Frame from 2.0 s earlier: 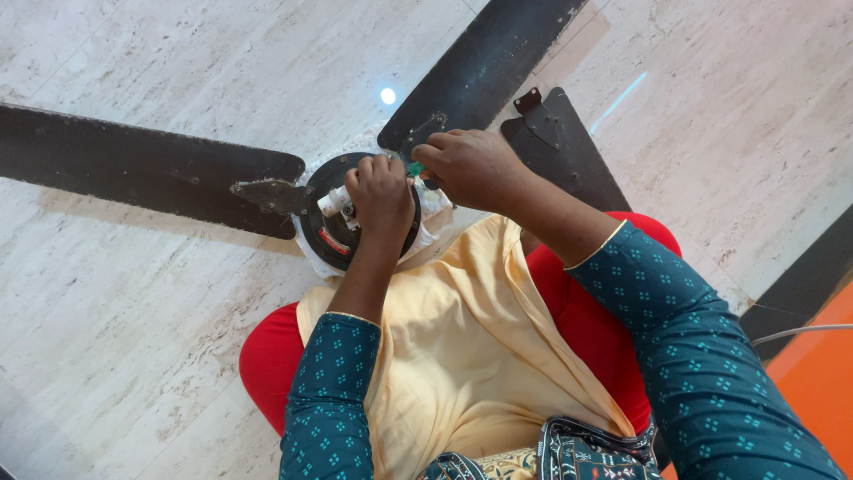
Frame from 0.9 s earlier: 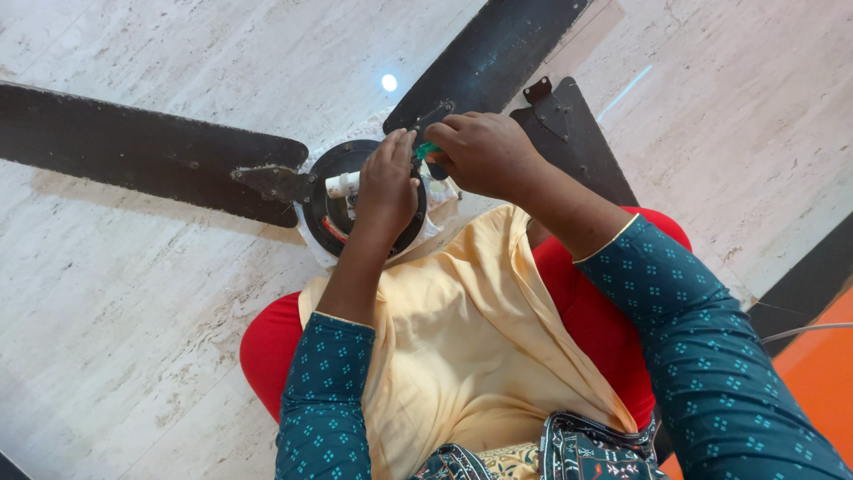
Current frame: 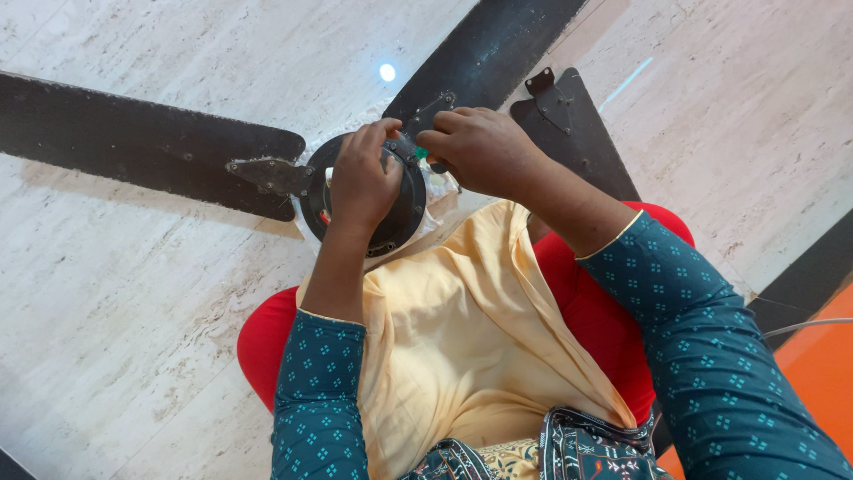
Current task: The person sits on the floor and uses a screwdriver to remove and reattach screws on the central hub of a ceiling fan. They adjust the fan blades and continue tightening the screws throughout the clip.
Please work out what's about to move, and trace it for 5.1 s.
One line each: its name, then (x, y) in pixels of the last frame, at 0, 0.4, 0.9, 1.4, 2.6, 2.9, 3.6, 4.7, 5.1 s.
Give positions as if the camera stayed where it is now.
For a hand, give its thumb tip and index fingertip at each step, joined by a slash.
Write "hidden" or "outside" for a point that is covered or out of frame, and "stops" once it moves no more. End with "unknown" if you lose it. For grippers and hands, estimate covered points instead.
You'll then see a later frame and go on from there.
green-handled screwdriver: (420, 153) (412, 154) (408, 143) (406, 144) (402, 149) (399, 156) (403, 148) (411, 145) (412, 146)
left hand: (389, 160)/(395, 126) (399, 168)/(403, 139) (415, 162)/(404, 137) (413, 155)/(405, 142) (416, 163)/(403, 151) (414, 163)/(405, 145) (409, 160)/(405, 147) (411, 161)/(406, 144) (418, 160)/(410, 144)
right hand: (430, 162)/(421, 144) (426, 160)/(406, 140) (395, 170)/(421, 136) (397, 167)/(418, 131) (395, 156)/(416, 142) (402, 165)/(411, 137) (389, 159)/(421, 139) (393, 164)/(426, 135) (397, 159)/(428, 136)

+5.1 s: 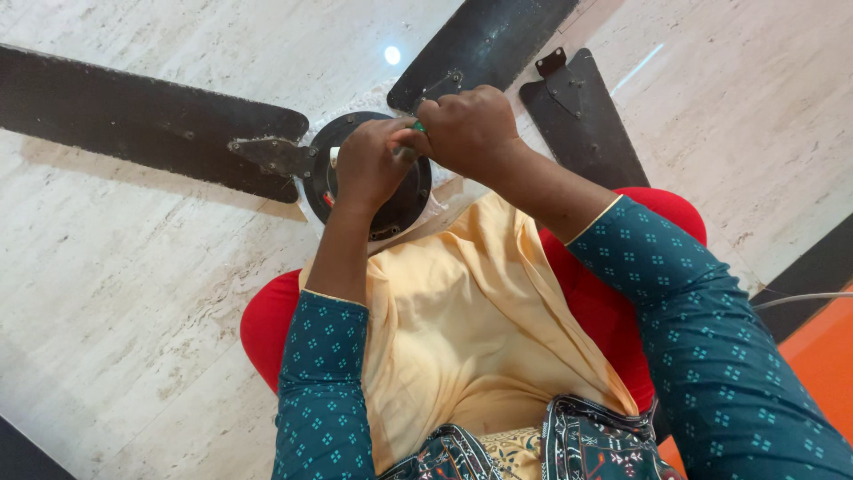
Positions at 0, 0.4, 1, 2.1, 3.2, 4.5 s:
green-handled screwdriver: (417, 127) (415, 135) (414, 136) (406, 135) (401, 147) (321, 179)
left hand: (423, 142)/(415, 125) (419, 147)/(412, 128) (423, 145)/(414, 132) (420, 140)/(412, 127) (405, 138)/(404, 125) (317, 167)/(331, 168)
right hand: (401, 141)/(433, 117) (401, 159)/(428, 121) (408, 150)/(426, 123) (428, 138)/(412, 120) (413, 131)/(414, 119) (443, 145)/(482, 92)

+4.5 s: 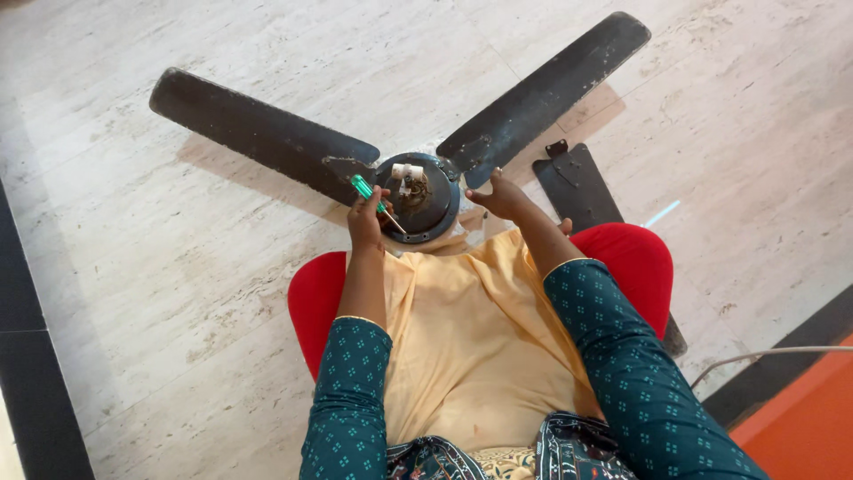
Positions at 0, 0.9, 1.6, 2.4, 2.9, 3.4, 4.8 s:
green-handled screwdriver: (375, 199) (377, 197) (378, 192) (385, 194) (389, 192) (392, 186) (344, 290)
left hand: (374, 188)/(383, 193) (381, 185)/(388, 185) (381, 181)/(389, 180) (389, 183)/(396, 183) (395, 182)/(402, 181) (397, 177)/(404, 175) (367, 287)/(339, 292)
right hand: (465, 196)/(497, 170) (463, 219)/(487, 176) (457, 222)/(481, 180) (451, 197)/(474, 163) (444, 189)/(468, 153) (441, 161)/(452, 135) (524, 246)/(549, 227)

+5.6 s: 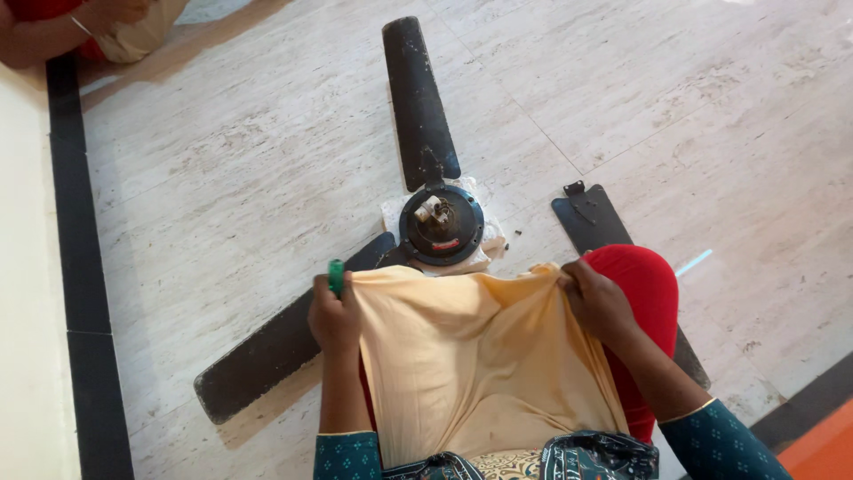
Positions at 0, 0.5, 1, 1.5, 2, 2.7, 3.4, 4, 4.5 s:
green-handled screwdriver: (336, 280) (292, 297) (315, 280) (332, 246) (504, 267) (441, 199) (447, 212) stops
left hand: (348, 275)/(338, 286) (315, 278)/(308, 295) (330, 272)/(324, 286) (344, 249)/(338, 244) (501, 270)/(505, 263) (455, 201)/(457, 196) (453, 215)/(456, 198) (444, 205)/(445, 196) (441, 210)/(439, 200)
right hand: (565, 283)/(565, 273) (674, 198)/(672, 193) (639, 207)/(650, 193) (576, 202)/(592, 181) (558, 164)/(578, 146) (576, 122)/(535, 130) (616, 247)/(626, 211) (602, 251)/(616, 215) (608, 250)/(616, 217)

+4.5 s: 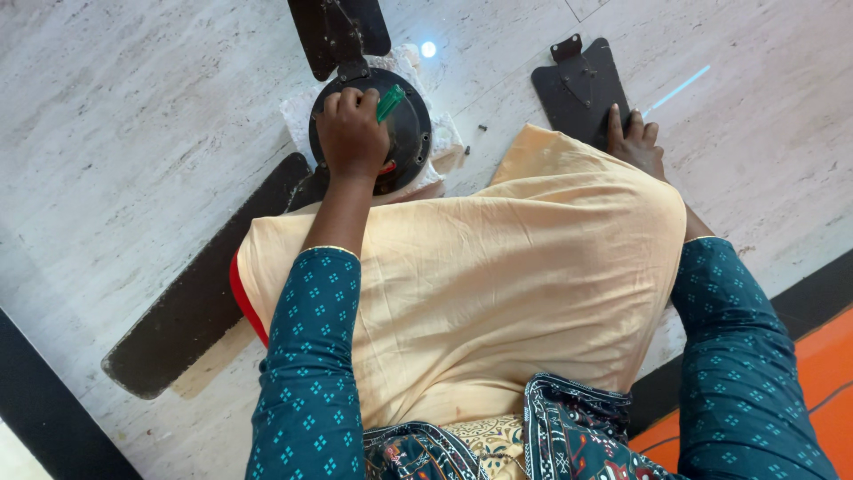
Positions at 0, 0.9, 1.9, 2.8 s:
left hand: (378, 110)/(373, 94) (389, 117)/(377, 107) (386, 122)/(378, 112) (385, 118)/(374, 105)
right hand: (595, 153)/(617, 107) (436, 175)/(456, 99) (397, 183)/(425, 100) (404, 182)/(407, 85)

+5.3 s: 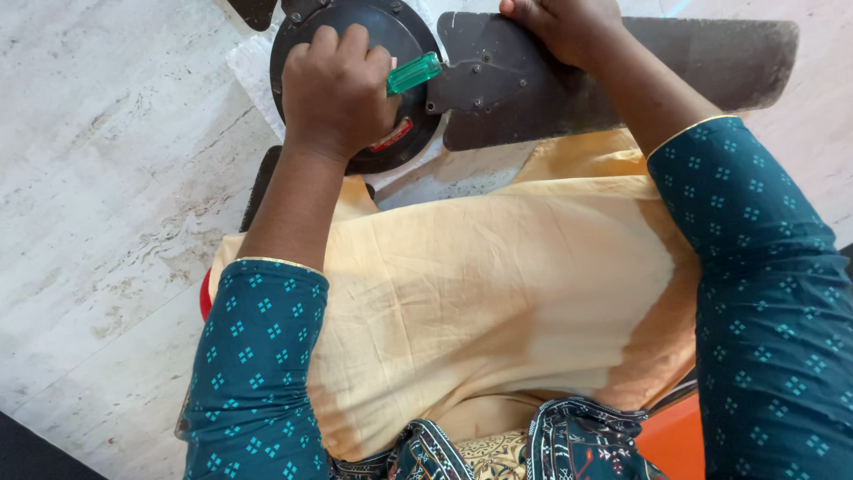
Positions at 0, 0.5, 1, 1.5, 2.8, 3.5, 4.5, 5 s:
green-handled screwdriver: (405, 76) (404, 77) (406, 76) (407, 73) (593, 48) (612, 29) (570, 56) (567, 47)
black ceiling fan with two attached blades: (357, 83) (358, 81) (361, 81) (368, 80) (388, 125) stops
separate black fan blade: (613, 77) (607, 87) (608, 82) (608, 81) (648, 107) stops
left hand: (386, 64)/(369, 79) (387, 67)/(370, 80) (389, 63)/(371, 79) (396, 66)/(378, 74) (481, 151)/(459, 122) (529, 167)/(498, 117) (490, 168)/(492, 143) (477, 172)/(481, 170)
right hand: (510, 4)/(520, 8) (518, 15)/(540, 36) (511, 14)/(540, 34) (510, 10)/(532, 21) (612, 71)/(609, 38) (637, 14)/(642, 22) (573, 43)/(590, 45) (573, 29)/(590, 35)

